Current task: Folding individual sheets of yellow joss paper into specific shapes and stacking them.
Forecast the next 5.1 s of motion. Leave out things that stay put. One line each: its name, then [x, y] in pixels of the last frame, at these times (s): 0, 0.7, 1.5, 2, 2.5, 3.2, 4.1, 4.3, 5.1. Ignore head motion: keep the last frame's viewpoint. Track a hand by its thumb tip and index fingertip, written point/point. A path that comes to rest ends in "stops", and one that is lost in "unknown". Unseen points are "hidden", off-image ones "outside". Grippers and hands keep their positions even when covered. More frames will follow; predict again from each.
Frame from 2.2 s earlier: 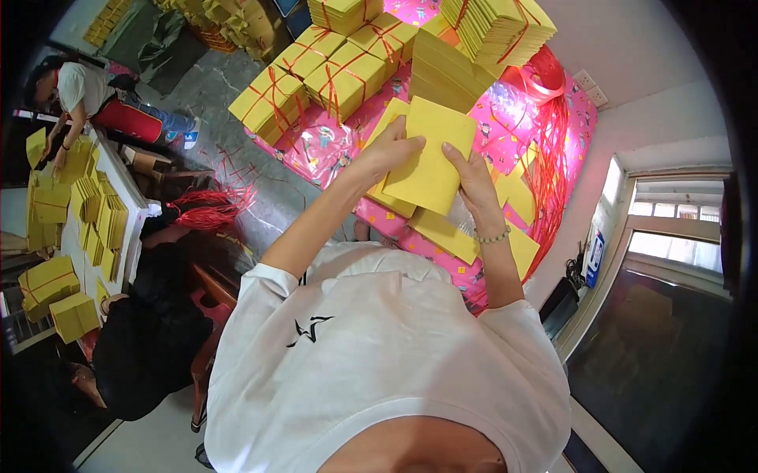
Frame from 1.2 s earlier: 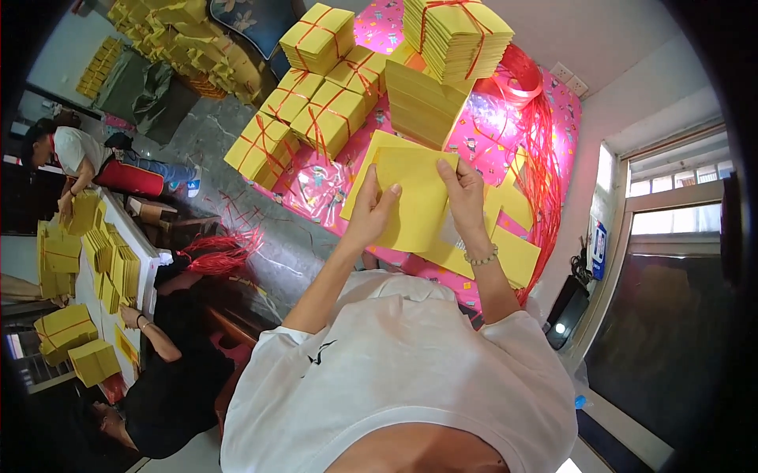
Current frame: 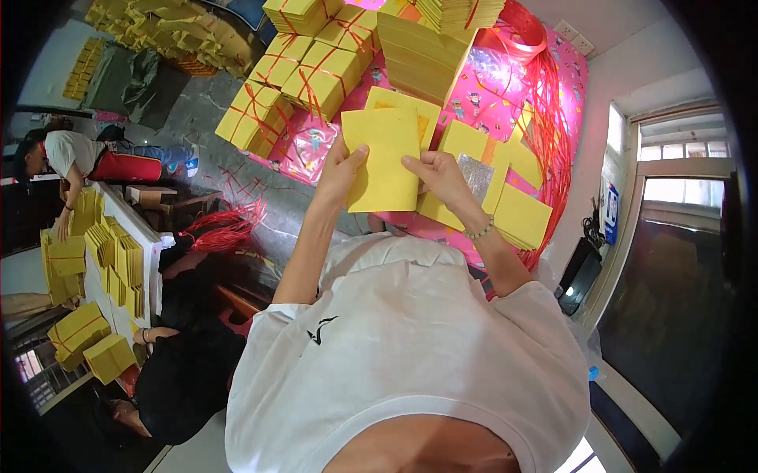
yellow joss paper sheet: [381, 160] [348, 150] [306, 163] [317, 157] [307, 151] stops
yellow joss paper sheet: [409, 106] [409, 106] [409, 106] [354, 136] [366, 139] [373, 142] [387, 125] [385, 119] [391, 119]
left hand: [367, 146]/[365, 127] [337, 144]/[333, 131] [303, 169]/[295, 160] [311, 165]/[303, 161] [349, 175]/[344, 160] [353, 181]/[351, 167] [379, 149]/[385, 134] [383, 149]/[387, 133] [387, 116]/[394, 108]
right hand: [405, 160]/[402, 169] [394, 177]/[390, 183] [396, 200]/[399, 183] [399, 187]/[404, 185] [399, 183]/[404, 183] [396, 182]/[403, 183] [413, 149]/[433, 114] [403, 156]/[412, 119] [412, 130]/[411, 119]

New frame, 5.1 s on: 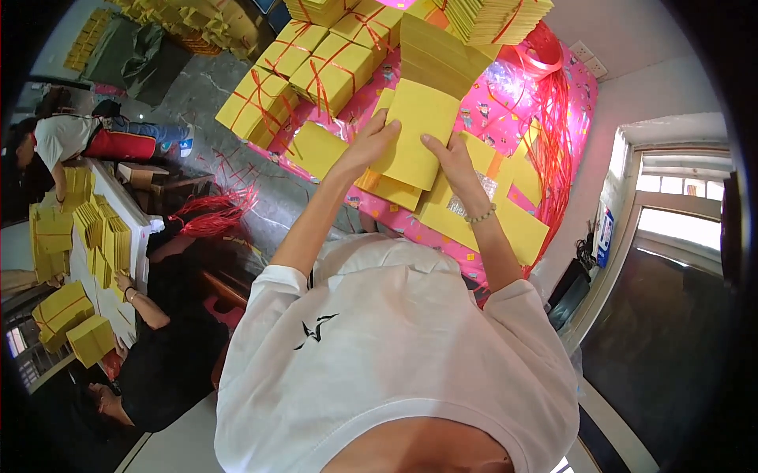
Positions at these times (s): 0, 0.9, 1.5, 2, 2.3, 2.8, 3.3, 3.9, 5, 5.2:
yellow joss paper sheet: [417, 135] [418, 140] [432, 147] [420, 155] [415, 161] [398, 159] [393, 151] [389, 147] [349, 182] [314, 166]
left hand: [400, 121]/[406, 112] [409, 129]/[412, 116] [411, 142]/[410, 119] [400, 141]/[402, 121] [396, 144]/[396, 120] [381, 142]/[383, 120] [378, 134]/[383, 123] [373, 130]/[379, 119] [331, 176]/[334, 163] [296, 169]/[304, 162]
right hand: [423, 137]/[421, 126] [429, 141]/[425, 128] [443, 152]/[441, 137] [448, 132]/[439, 128] [450, 129]/[441, 131] [420, 155]/[414, 160] [409, 157]/[408, 167] [406, 165]/[402, 174] [384, 169]/[381, 168] [409, 170]/[404, 166]

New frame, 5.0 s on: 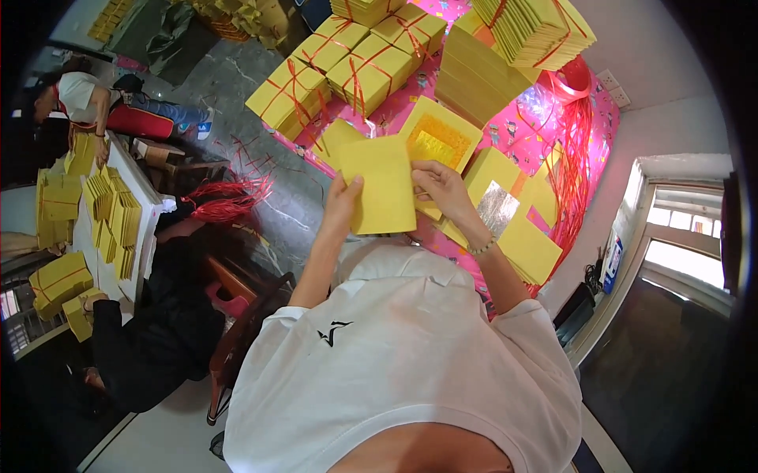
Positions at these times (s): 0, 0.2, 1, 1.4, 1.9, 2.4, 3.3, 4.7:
yellow joss paper sheet: [379, 184] [340, 163] [349, 152] stops
yellow joss paper sheet: [437, 144] [437, 144] [437, 144] [437, 144] [435, 153] [449, 149] [457, 174] [457, 169]
left hand: [360, 176]/[363, 163] [321, 164]/[330, 158] [339, 155]/[336, 149] [337, 157]/[327, 155] [379, 177]/[370, 159] [408, 183]/[422, 172] [417, 161]/[413, 150] [439, 154]/[442, 145]
right hand: [415, 175]/[410, 174] [437, 179]/[432, 175] [441, 202]/[442, 193] [428, 213]/[433, 199] [432, 199]/[436, 198] [441, 187]/[444, 188] [442, 180]/[445, 160] [460, 153]/[450, 147]

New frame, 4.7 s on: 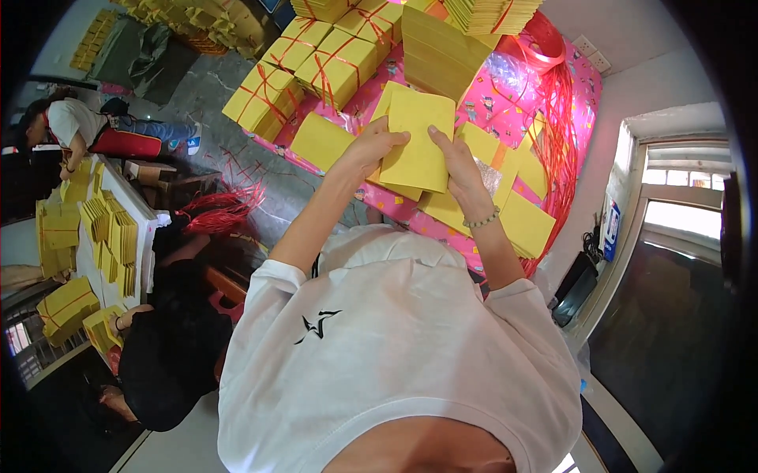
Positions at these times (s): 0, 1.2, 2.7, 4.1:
yellow joss paper sheet: [418, 141] [418, 153] [398, 152] [383, 154]
left hand: [410, 134]/[413, 125] [402, 139]/[401, 122] [386, 138]/[394, 131] [369, 149]/[367, 138]
right hand: [431, 130]/[422, 126] [448, 128]/[438, 122] [415, 157]/[413, 174] [413, 151]/[405, 161]

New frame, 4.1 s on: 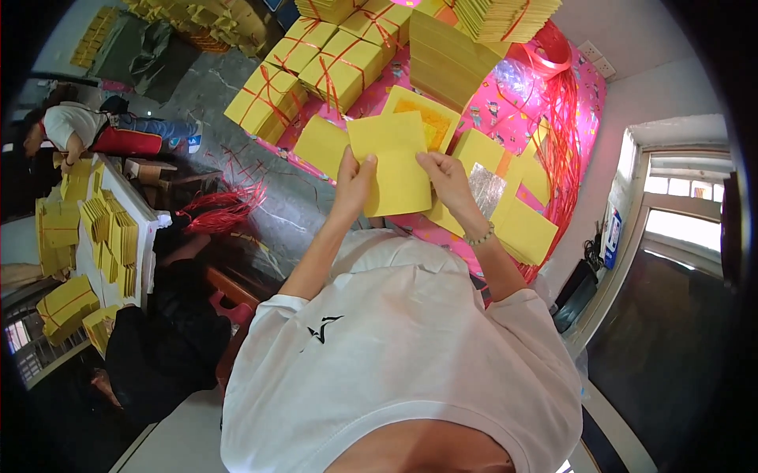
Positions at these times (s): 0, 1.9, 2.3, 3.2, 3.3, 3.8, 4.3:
yellow joss paper sheet: [391, 163] [327, 146] stops
yellow joss paper sheet: [431, 124] [431, 124] [405, 142] stops
left hand: [374, 154]/[373, 143] [321, 151]/[314, 153] [314, 157]/[293, 163] [364, 174]/[359, 162] stops
right hand: [419, 158]/[411, 168] [413, 199]/[419, 182] [413, 196]/[419, 191] [415, 186]/[420, 188] [415, 187]/[419, 188] [415, 186]/[420, 189] [409, 200]/[417, 188]

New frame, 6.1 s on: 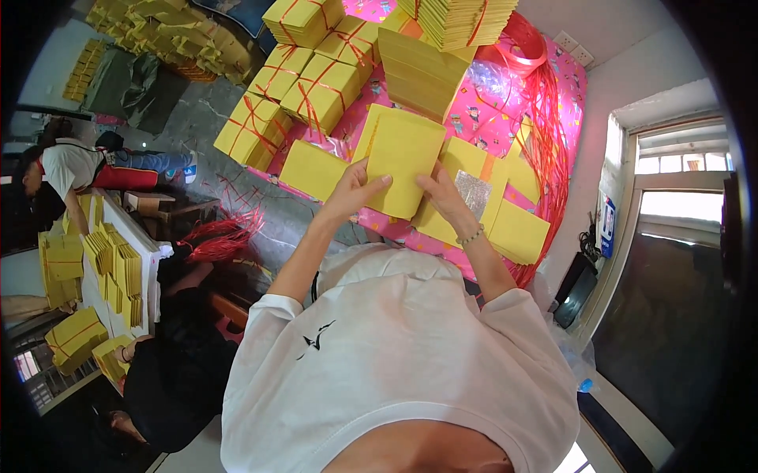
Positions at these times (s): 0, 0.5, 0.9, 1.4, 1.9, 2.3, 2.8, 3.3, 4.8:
yellow joss paper sheet: [403, 163] [409, 166] [407, 163] [408, 162] [417, 164] [420, 172] [400, 180] [394, 183] [387, 173]
left hand: [391, 179]/[398, 162] [397, 177]/[380, 147] [391, 156]/[392, 135] [395, 147]/[397, 134] [403, 157]/[400, 133] [400, 169]/[396, 150] [387, 169]/[384, 143] [379, 170]/[378, 148] [374, 162]/[373, 147]
right hand: [417, 174]/[416, 147] [407, 181]/[412, 158] [414, 163]/[415, 146] [418, 154]/[411, 149] [420, 168]/[426, 144] [422, 179]/[426, 154] [427, 155]/[418, 152] [424, 164]/[419, 178] [406, 187]/[402, 197]

